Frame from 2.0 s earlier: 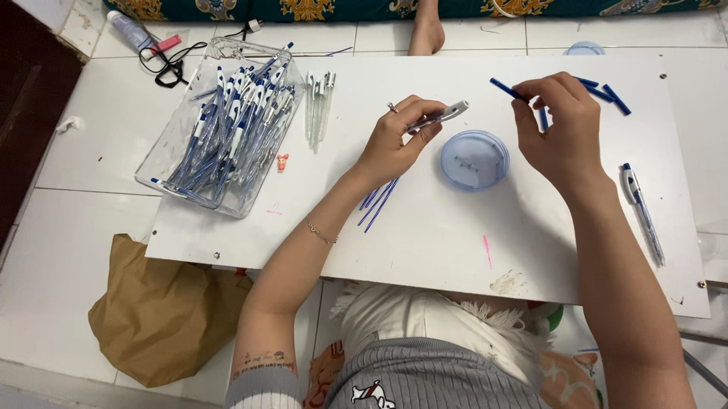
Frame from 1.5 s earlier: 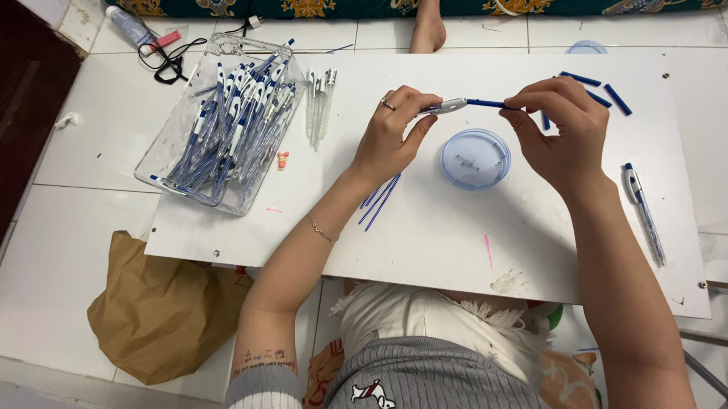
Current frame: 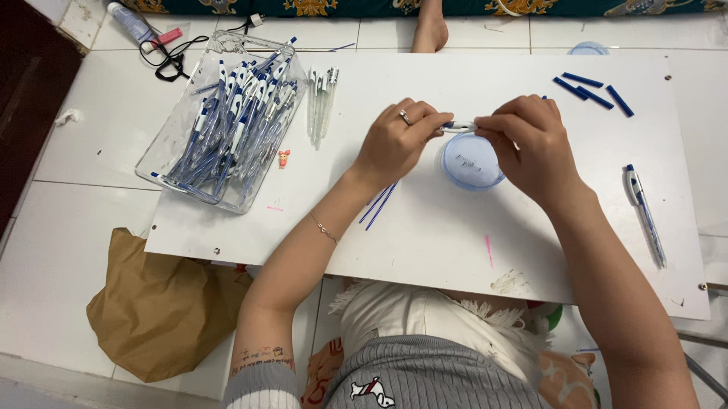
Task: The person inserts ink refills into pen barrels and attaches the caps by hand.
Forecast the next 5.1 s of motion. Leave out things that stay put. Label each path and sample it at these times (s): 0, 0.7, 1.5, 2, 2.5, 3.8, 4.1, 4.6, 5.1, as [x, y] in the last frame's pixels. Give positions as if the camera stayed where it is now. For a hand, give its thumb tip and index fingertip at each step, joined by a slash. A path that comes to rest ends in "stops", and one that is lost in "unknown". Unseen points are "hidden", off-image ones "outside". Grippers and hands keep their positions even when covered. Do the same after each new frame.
clear pen barrel with white clip: hidden hidden hidden hidden hidden hidden [387, 115] [445, 120] [455, 131]
blue ink refill: hidden hidden [356, 186] [392, 170] [443, 146] [466, 116] [473, 108] [550, 81] [525, 89]
left hand: [444, 126]/[452, 116] [444, 133]/[450, 125] [331, 84]/[326, 91] [379, 152]/[374, 159] [441, 147]/[442, 148] [346, 104]/[337, 91] [391, 123]/[386, 113] [439, 126]/[441, 126] [450, 137]/[451, 136]
right hand: [477, 121]/[479, 124] [467, 137]/[472, 130] [473, 162]/[469, 154] [481, 161]/[476, 154] [470, 137]/[466, 136] [482, 126]/[475, 121] [481, 125]/[478, 121] [506, 103]/[507, 95] [485, 117]/[488, 107]

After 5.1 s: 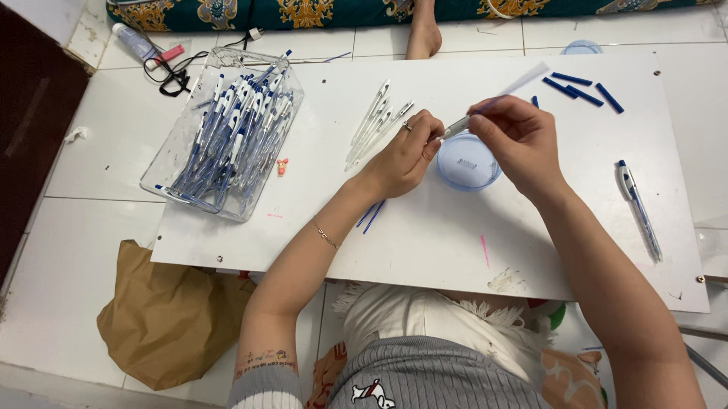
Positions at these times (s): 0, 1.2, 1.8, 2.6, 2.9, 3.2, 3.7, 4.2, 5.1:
clear pen barrel with white clip: [444, 134] [431, 119] [438, 132] [436, 143] [279, 64] hidden hidden hidden hidden
blue pen cap: [536, 106] [477, 111] [468, 128] [457, 145] hidden hidden hidden hidden hidden
blue ink refill: [374, 185] [374, 185] [374, 185] [374, 185] [374, 185] [374, 185] [374, 185] [381, 191] [427, 169]
left hand: [439, 139]/[441, 139] [428, 123]/[440, 119] [431, 132]/[442, 124] [436, 145]/[442, 133] [294, 61]/[288, 48] [221, 113]/[209, 88] [383, 172]/[373, 174] [392, 183]/[380, 188] [426, 171]/[423, 170]
right hand: [473, 119]/[475, 109] [496, 107]/[491, 105] [480, 120]/[475, 126] [460, 142]/[454, 140] [465, 147]/[466, 147] [468, 163]/[466, 163] [502, 129]/[488, 123] [494, 167]/[492, 161] [458, 147]/[455, 148]

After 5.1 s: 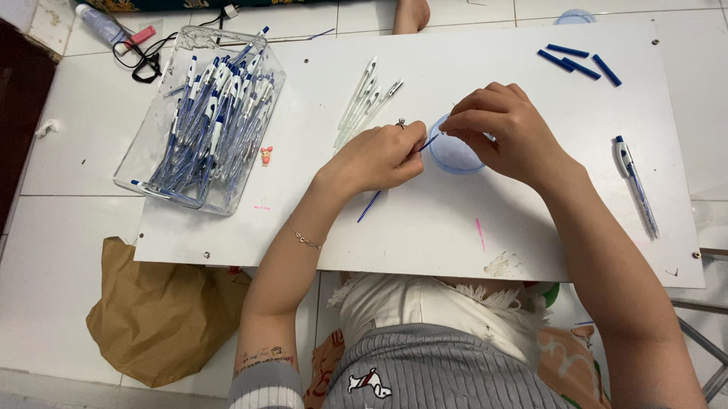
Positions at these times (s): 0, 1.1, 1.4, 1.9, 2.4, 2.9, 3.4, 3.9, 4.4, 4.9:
clear pen barrel with white clip: [378, 108] [378, 108] [378, 108] [389, 106] [436, 112] [438, 103] [424, 95] [429, 98] [432, 100] [436, 109]
blue pen cap: [581, 68] [581, 68] [581, 68] [581, 68] [581, 68] [581, 68] [574, 69] [502, 75] [485, 89] [477, 100]
blue ink refill: [416, 151] [418, 150] [420, 158] [504, 62] [522, 56] [494, 71] hidden hidden hidden hidden
left hand: [415, 153]/[412, 152] [417, 154]/[417, 151] [427, 134]/[425, 131] [380, 113]/[379, 109] [419, 123]/[421, 118] [420, 117]/[421, 115] [416, 110]/[417, 102] [412, 110]/[423, 98] [416, 110]/[425, 98] [416, 110]/[425, 107]
right hand: [448, 126]/[445, 128] [441, 133]/[441, 135] [432, 142]/[435, 143] [478, 91]/[479, 88] [489, 77]/[493, 84] [491, 78]/[488, 55] [583, 75]/[578, 73] [504, 76]/[505, 70] [490, 81]/[489, 85] [480, 93]/[475, 103]

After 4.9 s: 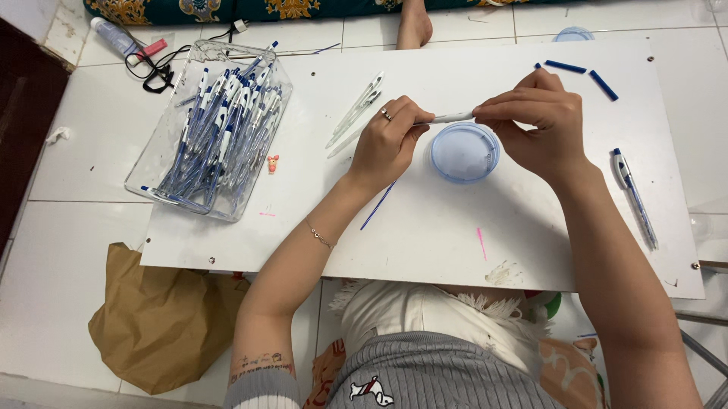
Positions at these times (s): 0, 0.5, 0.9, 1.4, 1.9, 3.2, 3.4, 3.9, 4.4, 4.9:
blue pen cap: [478, 112] [484, 105] [485, 108] [479, 109] [478, 105] [480, 106] [479, 104] [479, 108] [484, 97] hidden
left hand: [419, 122]/[428, 119] [439, 134]/[433, 127] [443, 134]/[436, 131] [440, 128]/[436, 125] [437, 128]/[440, 121] [435, 128]/[440, 120] [433, 128]/[438, 121] [438, 131]/[443, 125] [435, 126]/[438, 118] [227, 118]/[205, 102]
right hand: [480, 106]/[476, 115] [489, 102]/[486, 95] [488, 98]/[484, 95] [473, 109]/[470, 99] [479, 105]/[473, 92] [481, 110]/[472, 94] [480, 109]/[473, 92] [482, 111]/[476, 91] [486, 101]/[482, 83] [536, 99]/[553, 65]

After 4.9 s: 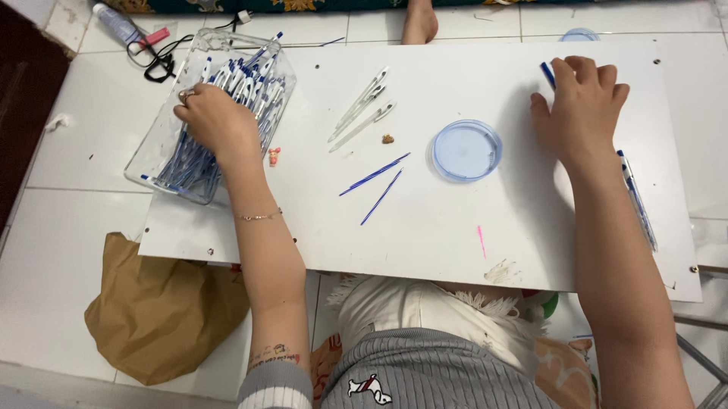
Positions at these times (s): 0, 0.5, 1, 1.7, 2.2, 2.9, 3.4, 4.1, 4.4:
clear pen barrel with white clip: [363, 127] [363, 127] [380, 117] [395, 129] [396, 126] [397, 144] [396, 153] [408, 142] [407, 140]
blue pen cap: [602, 83] [601, 81] [600, 79] [615, 93] stops
blue ink refill: [379, 172] [379, 172] [379, 172] [379, 172] hidden hidden [393, 166] [408, 156] [410, 155]
left hand: [224, 111]/[202, 95] [344, 97]/[358, 81] [381, 114]/[374, 107] [398, 133]/[386, 132] [410, 126]/[395, 126] [398, 158]/[393, 155] [393, 170]/[386, 171] [415, 162]/[407, 160] [416, 159]/[410, 157]
right hand: [538, 98]/[555, 64] [543, 101]/[541, 102] [586, 119]/[578, 116] [517, 124]/[517, 131] [494, 158]/[501, 163] [473, 132]/[466, 123] [454, 146]/[452, 136] [448, 149]/[447, 124] [456, 142]/[455, 122]

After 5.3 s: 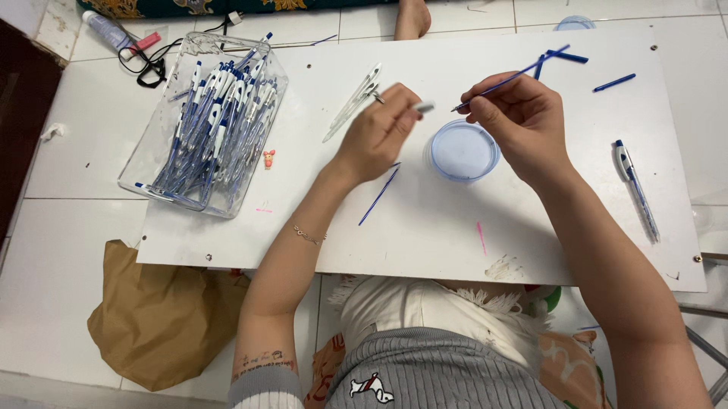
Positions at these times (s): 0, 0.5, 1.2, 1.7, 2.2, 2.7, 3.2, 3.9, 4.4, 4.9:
clear pen barrel with white clip: [407, 115] [428, 123] [423, 114] [423, 114] [433, 120] [432, 119] [190, 62] hidden hidden hidden
clear pen barrel with white clip: [351, 111] [351, 111] [351, 111] [351, 111] [351, 111] [351, 111] [351, 111] [351, 111] [362, 100] [377, 96]
blue pen cap: [614, 83] [614, 83] [555, 48] [479, 107] [463, 117] [465, 117] hidden hidden hidden hidden
blue pen cap: [539, 68] [539, 68] [539, 68] [539, 68] [539, 68] [539, 68] [539, 68] [529, 83] [522, 87] hidden
blue ink refill: [512, 77] [481, 95] hidden hidden hidden hidden hidden hidden hidden hidden
blue ink refill: hidden hidden hidden hidden hidden hidden [368, 177] [369, 177] [364, 101] [375, 97]
left hand: [413, 110]/[421, 117] [435, 121]/[442, 132] [435, 118]/[444, 100] [426, 109]/[434, 103] [428, 109]/[443, 106] [430, 115]/[430, 104] [196, 73]/[199, 54] [371, 174]/[371, 165] [348, 108]/[357, 102] [375, 107]/[363, 103]
right hand: [473, 102]/[474, 95] [460, 123]/[458, 83] [569, 50]/[563, 46] [481, 101]/[483, 105] [461, 119]/[463, 109] [463, 119]/[470, 114] [544, 83]/[545, 53] [534, 83]/[530, 77] [533, 90]/[526, 69] [492, 132]/[488, 135]

